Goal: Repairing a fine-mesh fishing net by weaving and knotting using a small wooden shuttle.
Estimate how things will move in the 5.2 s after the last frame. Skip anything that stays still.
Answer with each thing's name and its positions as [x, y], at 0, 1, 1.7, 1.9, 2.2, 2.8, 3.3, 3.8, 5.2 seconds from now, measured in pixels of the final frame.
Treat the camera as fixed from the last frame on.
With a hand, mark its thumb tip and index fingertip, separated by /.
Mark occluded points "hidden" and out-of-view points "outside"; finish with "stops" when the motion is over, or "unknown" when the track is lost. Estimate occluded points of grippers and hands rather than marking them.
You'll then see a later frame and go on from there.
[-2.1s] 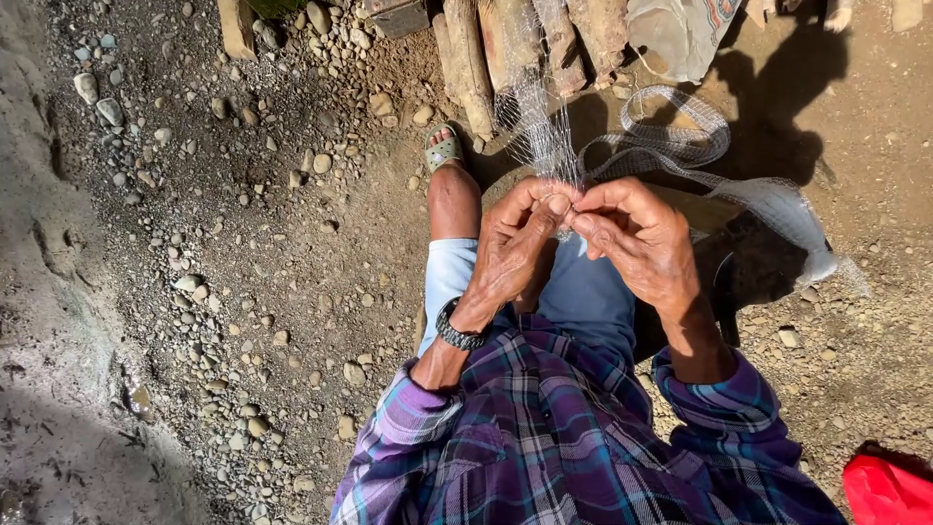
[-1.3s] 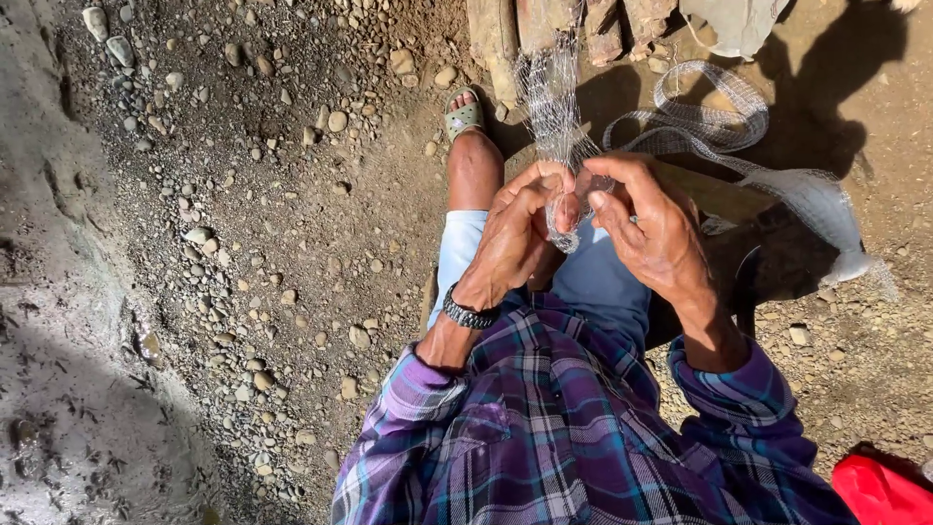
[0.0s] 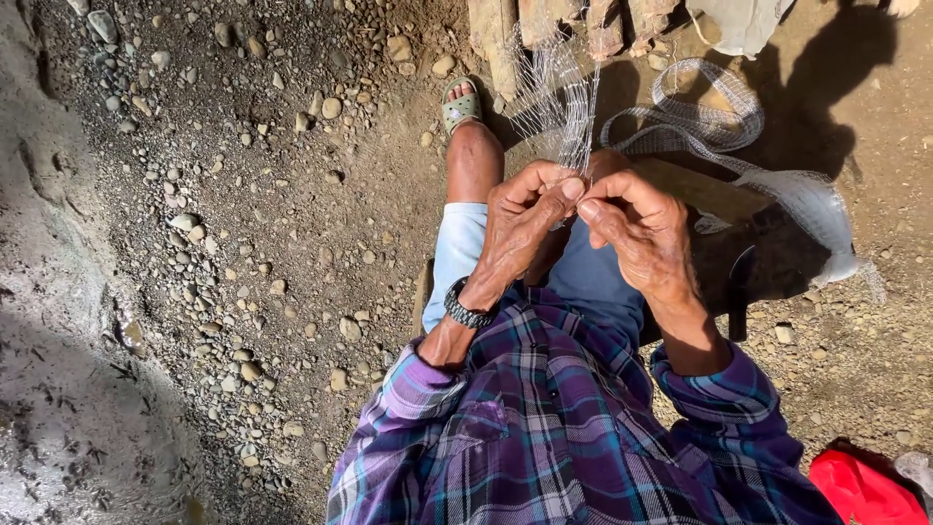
white fine-mesh fishing net: [569, 134] [554, 133] [553, 128] [555, 127] [563, 130] [639, 181] [678, 146] [662, 132] [680, 82]
left hand: [577, 186]/[581, 182] [565, 183]/[577, 180] [570, 187]/[570, 156] [565, 186]/[562, 156] [572, 188]/[584, 168] [752, 91]/[730, 119] [704, 68]/[726, 76] [713, 53]/[711, 61] [684, 18]/[692, 19]
right hand: [583, 207]/[586, 202] [616, 191]/[599, 176] [554, 173]/[562, 163] [585, 164]/[586, 159] [599, 146]/[594, 138] [693, 158]/[694, 162] [746, 93]/[741, 94] [714, 87]/[720, 75] [742, 80]/[732, 83]

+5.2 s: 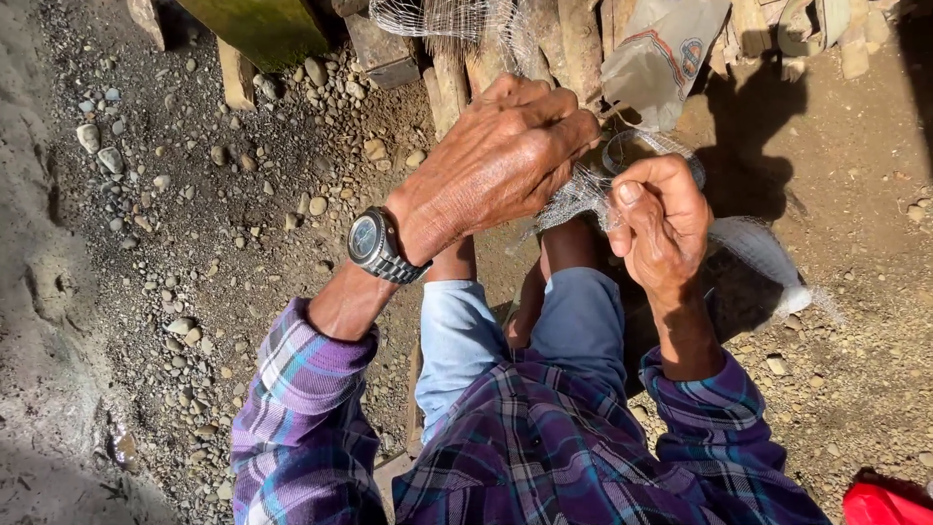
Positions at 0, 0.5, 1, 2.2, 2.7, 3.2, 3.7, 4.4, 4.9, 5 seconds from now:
white fine-mesh fishing net: [580, 195] [586, 192] [569, 200] [562, 172] [536, 113] [525, 120] [530, 133] [533, 137] [526, 137] [525, 134]
left hand: [571, 154]/[577, 154] [569, 159]/[573, 165] [568, 160]/[555, 165] [548, 122]/[575, 97] [563, 140]/[575, 124] [555, 156]/[563, 147] [574, 171]/[577, 165] [581, 187]/[588, 169] stops
right hand: [626, 190]/[622, 190] [624, 170]/[620, 170] [588, 172]/[594, 164] [607, 177]/[606, 174] [597, 189]/[594, 181] [578, 173]/[579, 167] [596, 172]/[594, 167] [600, 182]/[596, 179] stops

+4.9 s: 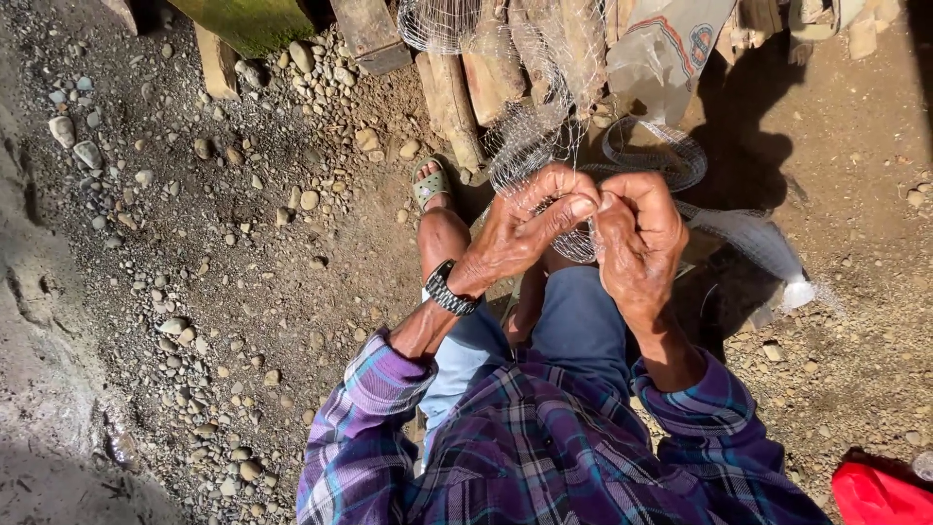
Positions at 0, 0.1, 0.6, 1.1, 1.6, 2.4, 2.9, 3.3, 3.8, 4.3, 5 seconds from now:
white fine-mesh fishing net: [536, 150] [535, 147] [537, 214] [511, 213] [481, 247] [474, 244] [487, 230] [472, 179] [487, 166] [484, 155] [440, 250]
left hand: [593, 205]/[603, 193] [594, 203]/[604, 192] [536, 171]/[552, 153] [461, 145]/[474, 124] [437, 203]/[454, 182] [439, 226]/[453, 209] [487, 218]/[495, 206] [494, 213]/[512, 204] [515, 203]/[527, 192] [521, 194]/[529, 173] [376, 196]/[388, 180]
right hand: [611, 204]/[605, 199] [610, 203]/[605, 195] [579, 208]/[576, 200] [548, 215]/[547, 201] [508, 237]/[499, 226] [492, 216]/[489, 205] [508, 214]/[507, 206] [524, 199]/[524, 196] [539, 193]/[534, 190] [536, 188]/[532, 179] [475, 212]/[467, 207]

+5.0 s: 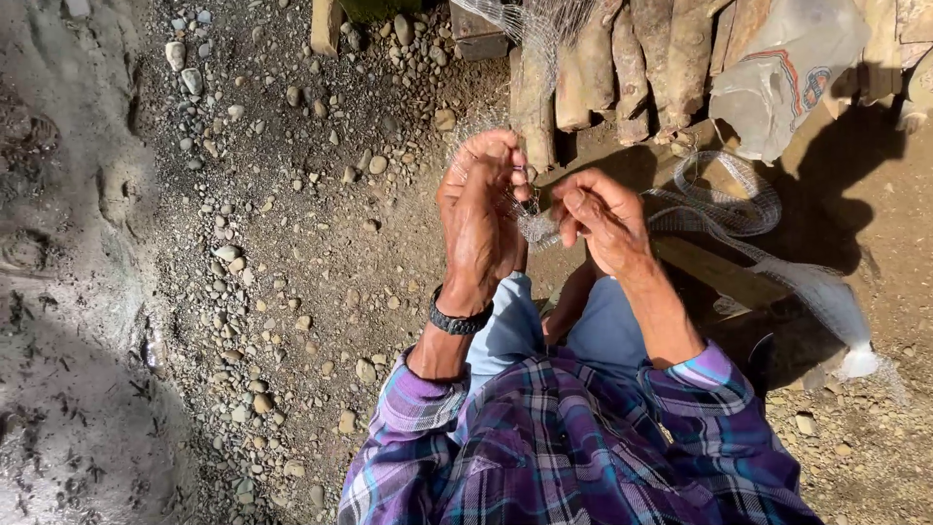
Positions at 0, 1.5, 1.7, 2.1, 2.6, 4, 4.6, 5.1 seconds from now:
white fine-mesh fishing net: [534, 219] [525, 237] [531, 253] [546, 253] [535, 236] [546, 243] [561, 230] [569, 213]
small wooden netting shuttle: hidden [682, 366] [652, 343] [697, 378] [747, 321] [691, 308] [598, 309] [594, 279]
left hand: [500, 149]/[514, 137] [476, 216]/[489, 207] [478, 221]/[490, 210] [495, 224]/[510, 214] [502, 224]/[516, 215] [526, 229]/[540, 220] [570, 251]/[582, 233] [592, 252]/[591, 218]
right hand: [570, 193]/[561, 188] [701, 379]/[657, 311] [655, 348]/[632, 281] [665, 352]/[619, 317] [756, 324]/[739, 299] [694, 298]/[682, 270] [582, 292]/[590, 278] [597, 262]/[606, 250]

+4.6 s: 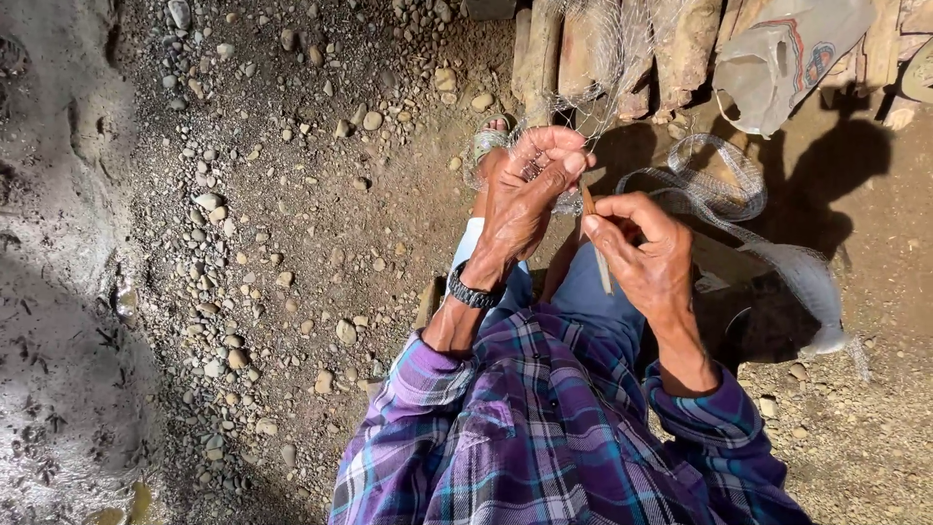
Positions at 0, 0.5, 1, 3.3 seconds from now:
white fine-mesh fishing net: [571, 139] [577, 134] [569, 126] [540, 142]
small wooden netting shuttle: [596, 238] [595, 207] hidden hidden
left hand: [579, 160]/[592, 144] [597, 175]/[599, 142] [579, 152]/[580, 135] [563, 175]/[560, 157]
right hand: [582, 220]/[591, 206] [600, 189]/[610, 178] unknown

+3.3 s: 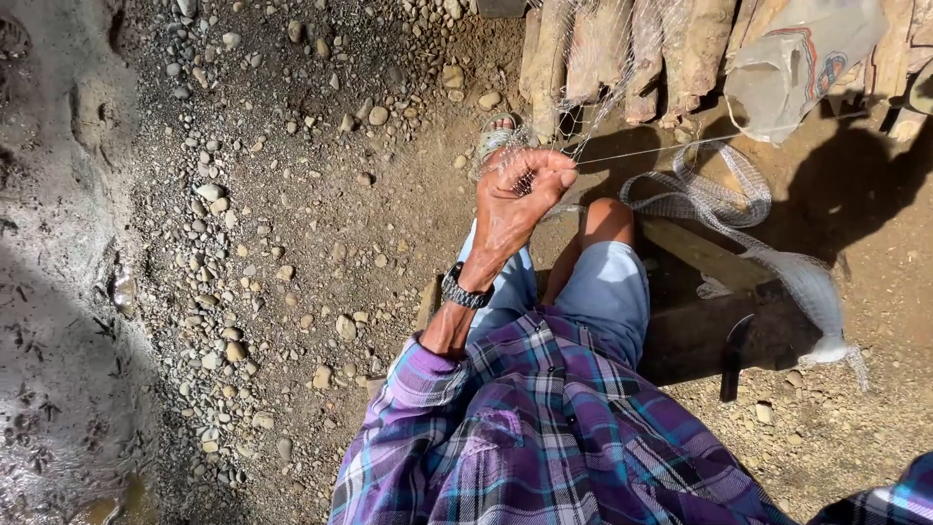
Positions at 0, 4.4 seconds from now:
white fine-mesh fishing net: [554, 146] [570, 165]
left hand: [575, 180]/[573, 162] [554, 178]/[559, 171]

